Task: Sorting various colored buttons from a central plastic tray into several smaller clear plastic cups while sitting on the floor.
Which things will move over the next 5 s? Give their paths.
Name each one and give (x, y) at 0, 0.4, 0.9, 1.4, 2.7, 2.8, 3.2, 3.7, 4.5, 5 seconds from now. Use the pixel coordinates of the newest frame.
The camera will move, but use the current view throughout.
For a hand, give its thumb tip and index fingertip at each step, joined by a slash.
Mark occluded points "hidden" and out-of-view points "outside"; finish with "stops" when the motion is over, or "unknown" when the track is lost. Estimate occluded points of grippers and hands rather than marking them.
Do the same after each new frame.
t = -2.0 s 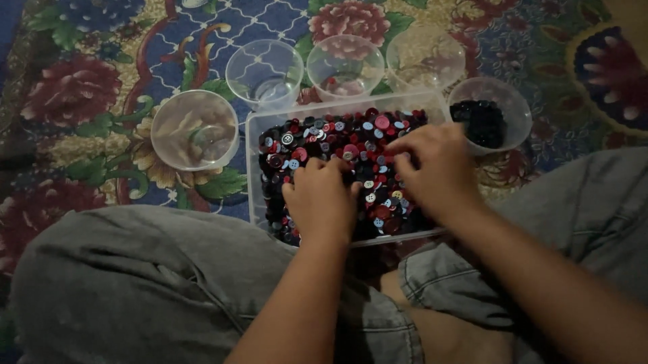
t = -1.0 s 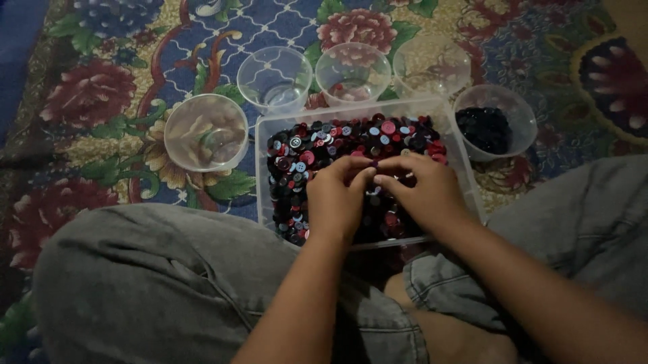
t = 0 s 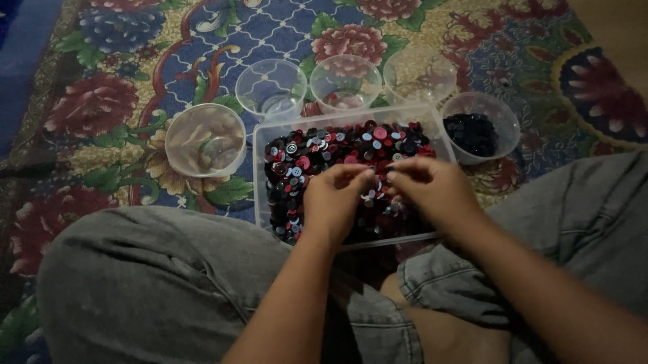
left hand: (371, 176)/(367, 172) (339, 169)/(341, 170) (354, 190)/(348, 184) (347, 186)/(352, 180) (384, 180)/(381, 173) (379, 174)/(375, 169) (312, 171)/(289, 165) (363, 195)/(358, 181) (360, 187)/(355, 183) (371, 181)/(366, 172)
right hand: (391, 180)/(390, 169) (484, 127)/(491, 112) (374, 191)/(369, 182) (367, 185)/(369, 184) (393, 178)/(390, 172) (405, 170)/(399, 166) (488, 121)/(507, 103) (377, 194)/(374, 181) (375, 187)/(371, 178) (383, 181)/(378, 170)

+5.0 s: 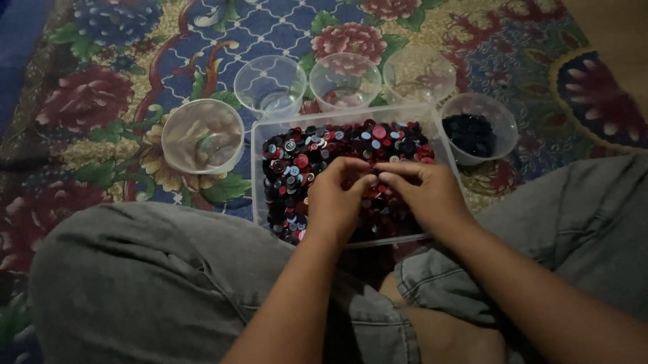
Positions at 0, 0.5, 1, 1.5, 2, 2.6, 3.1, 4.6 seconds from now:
left hand: (372, 179)/(366, 170) (375, 177)/(374, 174) (317, 178)/(283, 160) (366, 230)/(309, 200) (361, 167)/(325, 166) (322, 163)/(318, 160) (325, 173)/(324, 168) (304, 158)/(294, 155)
right hand: (383, 178)/(379, 168) (387, 180)/(387, 171) (455, 139)/(449, 122) (376, 223)/(398, 206) (384, 157)/(382, 160) (398, 181)/(391, 171) (349, 147)/(350, 131) (481, 114)/(487, 103)

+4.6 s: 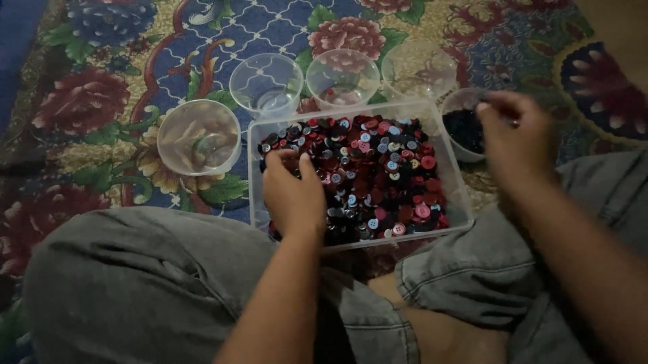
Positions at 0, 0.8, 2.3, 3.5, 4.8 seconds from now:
left hand: (303, 161)/(294, 158) (320, 154)/(313, 155) (382, 192)/(373, 186) (377, 185)/(375, 176) (365, 196)/(348, 182)
right hand: (485, 112)/(490, 101) (395, 187)/(384, 177) (393, 187)/(388, 180) (391, 183)/(391, 176) (372, 221)/(349, 187)

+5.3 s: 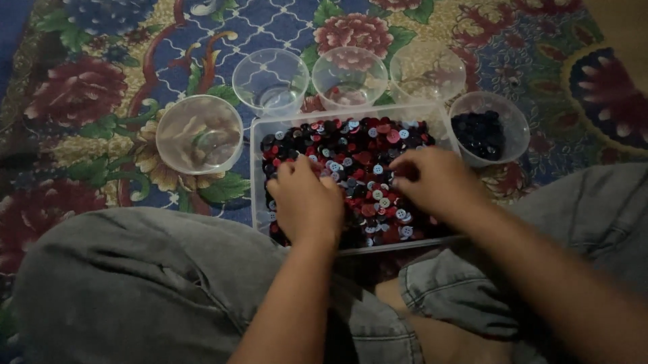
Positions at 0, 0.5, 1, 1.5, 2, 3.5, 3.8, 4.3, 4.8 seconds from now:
dark button: hidden hidden hidden hidden hidden hidden hidden (384, 177) (494, 97)
left hand: (321, 183)/(316, 175) (332, 180)/(329, 170) (333, 184)/(332, 174) (346, 187)/(348, 177) (350, 187)/(346, 180) (372, 177)/(376, 166) (369, 174)/(374, 164) (378, 181)/(378, 178) (306, 168)/(303, 157)
right hand: (396, 188)/(394, 173) (381, 174)/(381, 171) (375, 185)/(378, 173) (383, 192)/(390, 187) (378, 187)/(382, 178) (391, 178)/(386, 169) (393, 181)/(393, 172) (393, 186)/(392, 177) (499, 107)/(502, 101)

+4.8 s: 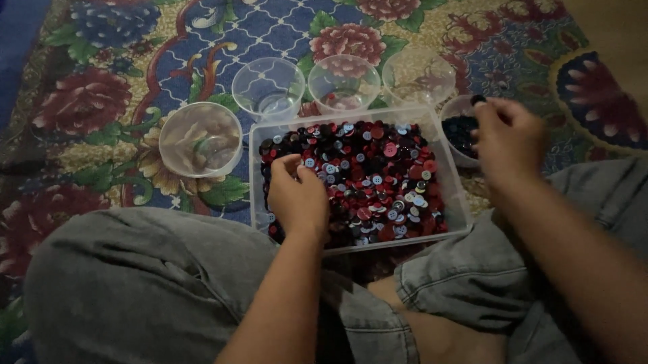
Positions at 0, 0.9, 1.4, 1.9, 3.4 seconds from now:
left hand: (300, 172)/(297, 161) (335, 171)/(330, 172) (312, 156)/(278, 146) (335, 143)/(324, 144) (378, 196)/(335, 160)
right hand: (482, 109)/(486, 103) (360, 204)/(342, 182) (409, 156)/(414, 132) (362, 167)/(359, 145) (375, 185)/(385, 157)

